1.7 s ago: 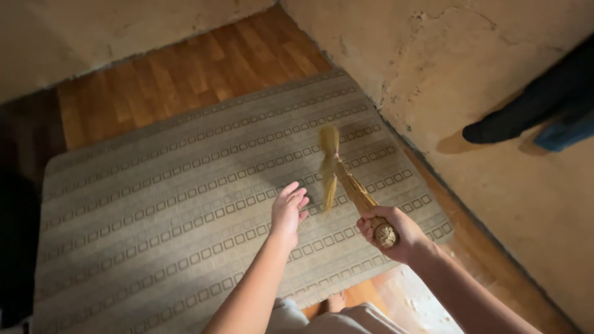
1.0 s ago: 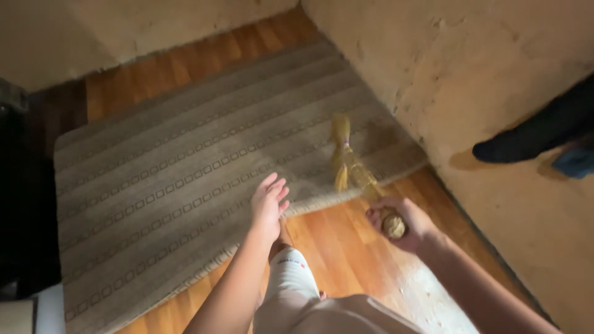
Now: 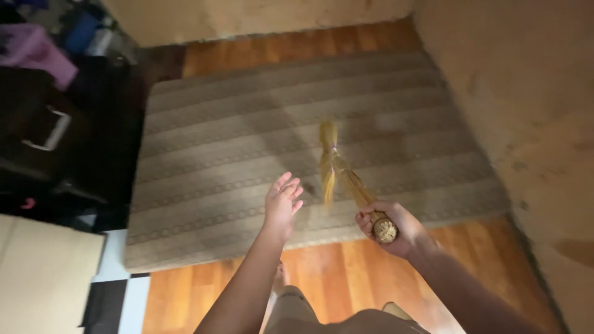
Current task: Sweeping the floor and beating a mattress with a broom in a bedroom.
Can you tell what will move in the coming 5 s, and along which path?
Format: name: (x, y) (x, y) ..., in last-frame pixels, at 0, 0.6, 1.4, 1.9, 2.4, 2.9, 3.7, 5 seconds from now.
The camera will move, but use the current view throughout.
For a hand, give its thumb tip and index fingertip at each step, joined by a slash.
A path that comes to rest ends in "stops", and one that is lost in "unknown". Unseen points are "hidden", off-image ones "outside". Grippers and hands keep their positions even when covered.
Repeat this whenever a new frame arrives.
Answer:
straw broom with purple binding: (344, 173) outside (378, 58) (366, 79) (414, 50) (478, 29) (491, 21) outside
left hand: (292, 184)/(289, 172) outside (292, 74)/(293, 64) (311, 104)/(310, 97) (357, 79)/(355, 74) (417, 70)/(414, 68) (422, 47)/(417, 48) outside
right hand: (368, 207)/(367, 210) outside (408, 92)/(400, 97) (397, 110)/(390, 117) (430, 79)/(429, 83) (494, 59)/(494, 63) (512, 48)/(511, 51) outside

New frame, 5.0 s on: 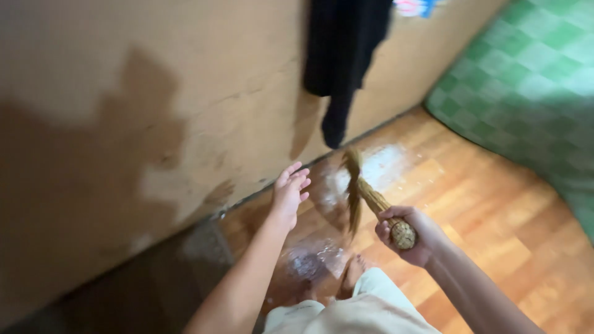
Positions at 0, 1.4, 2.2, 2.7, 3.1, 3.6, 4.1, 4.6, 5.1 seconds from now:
straw broom with purple binding: (366, 191) (590, 38) outside outside (537, 33) (498, 113) (483, 123) (397, 118) (423, 127)
left hand: (301, 175)/(300, 164) (457, 92)/(459, 87) (495, 44)/(499, 44) (506, 35)/(508, 36) (496, 36)/(495, 37) (496, 48)/(496, 49) (462, 60)/(462, 61) (444, 75)/(445, 76) (438, 84)/(438, 86)
right hand: (384, 213)/(387, 215) (521, 123)/(555, 115) (550, 57)/(590, 44) outside (513, 91)/(527, 85) (515, 169)/(522, 155) (503, 178)/(509, 164) (454, 147)/(440, 141) (450, 143)/(445, 145)

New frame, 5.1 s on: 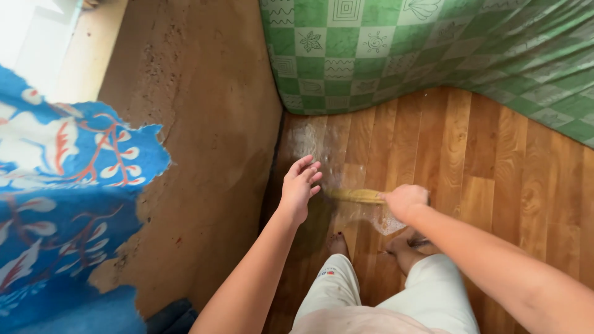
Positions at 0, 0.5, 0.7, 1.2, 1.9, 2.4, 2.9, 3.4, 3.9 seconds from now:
straw broom with purple binding: (339, 196) (444, 136) (497, 148) (556, 166) (528, 190) outside (486, 206) outside outside
left hand: (311, 168)/(311, 157) (373, 129)/(373, 121) (407, 122)/(406, 113) (475, 135)/(476, 125) (518, 139)/(519, 130) (538, 135)/(539, 129) (573, 139)/(568, 136) outside outside
right hand: (390, 201)/(384, 198) (490, 180)/(490, 163) (532, 189)/(537, 176) (593, 243)/outside (546, 235)/(552, 233) outside (539, 283)/(542, 259) outside outside

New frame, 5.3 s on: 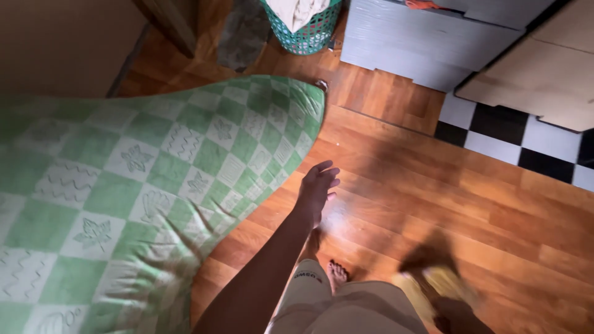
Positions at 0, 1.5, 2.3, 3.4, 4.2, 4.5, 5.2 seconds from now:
straw broom with purple binding: hidden (395, 139) (244, 43) outside outside (95, 104) outside
left hand: (331, 172)/(330, 162) (309, 92)/(308, 90) (275, 77)/(285, 81) outside outside outside (17, 169)/(19, 166)

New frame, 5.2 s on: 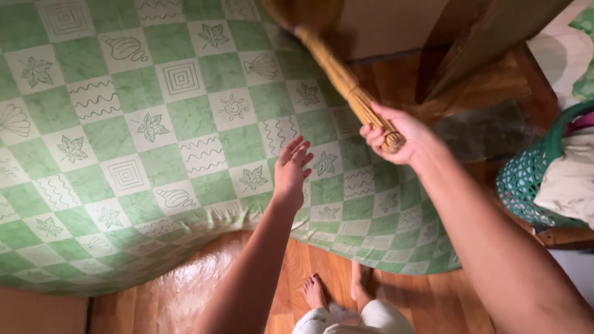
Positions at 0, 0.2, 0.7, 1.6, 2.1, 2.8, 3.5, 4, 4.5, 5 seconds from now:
straw broom with purple binding: (316, 48) (321, 48) (406, 110) (391, 110) (338, 63) (372, 174) (416, 223) (332, 307) outside outside
left hand: (302, 147)/(301, 136) (305, 132)/(302, 122) (313, 125)/(309, 118) (308, 129)/(303, 121) (311, 136)/(306, 126) (308, 200)/(302, 185) (296, 268)/(294, 248) (291, 283)/(289, 264) (337, 330)/(332, 308) outside
right hand: (377, 104)/(366, 117) (386, 108)/(374, 123) (419, 123)/(416, 132) (395, 110)/(395, 117) (394, 197)/(389, 173) (430, 327)/(427, 300) outside outside outside outside

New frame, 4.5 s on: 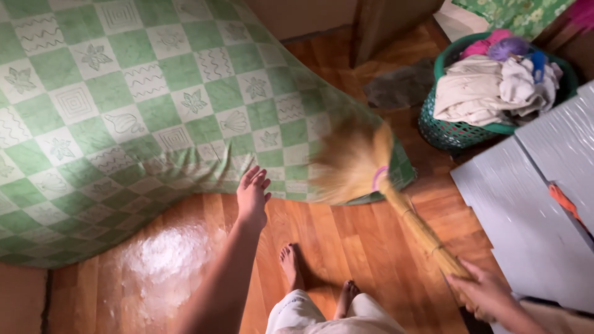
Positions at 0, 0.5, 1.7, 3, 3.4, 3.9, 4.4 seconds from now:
straw broom with purple binding: (397, 202) (362, 175) (362, 120) (107, 103) (51, 227) outside outside
left hand: (262, 176)/(259, 167) (294, 189)/(291, 178) (294, 183)/(291, 173) (141, 213)/(138, 204) (93, 248)/(89, 241) (27, 284)/(23, 278) outside
right hand: (451, 280)/(455, 262) (484, 327)/(478, 281) (433, 239)/(427, 216) (218, 181)/(205, 147) (180, 237)/(156, 214) (104, 183)/(77, 147) (56, 111)/(56, 89)

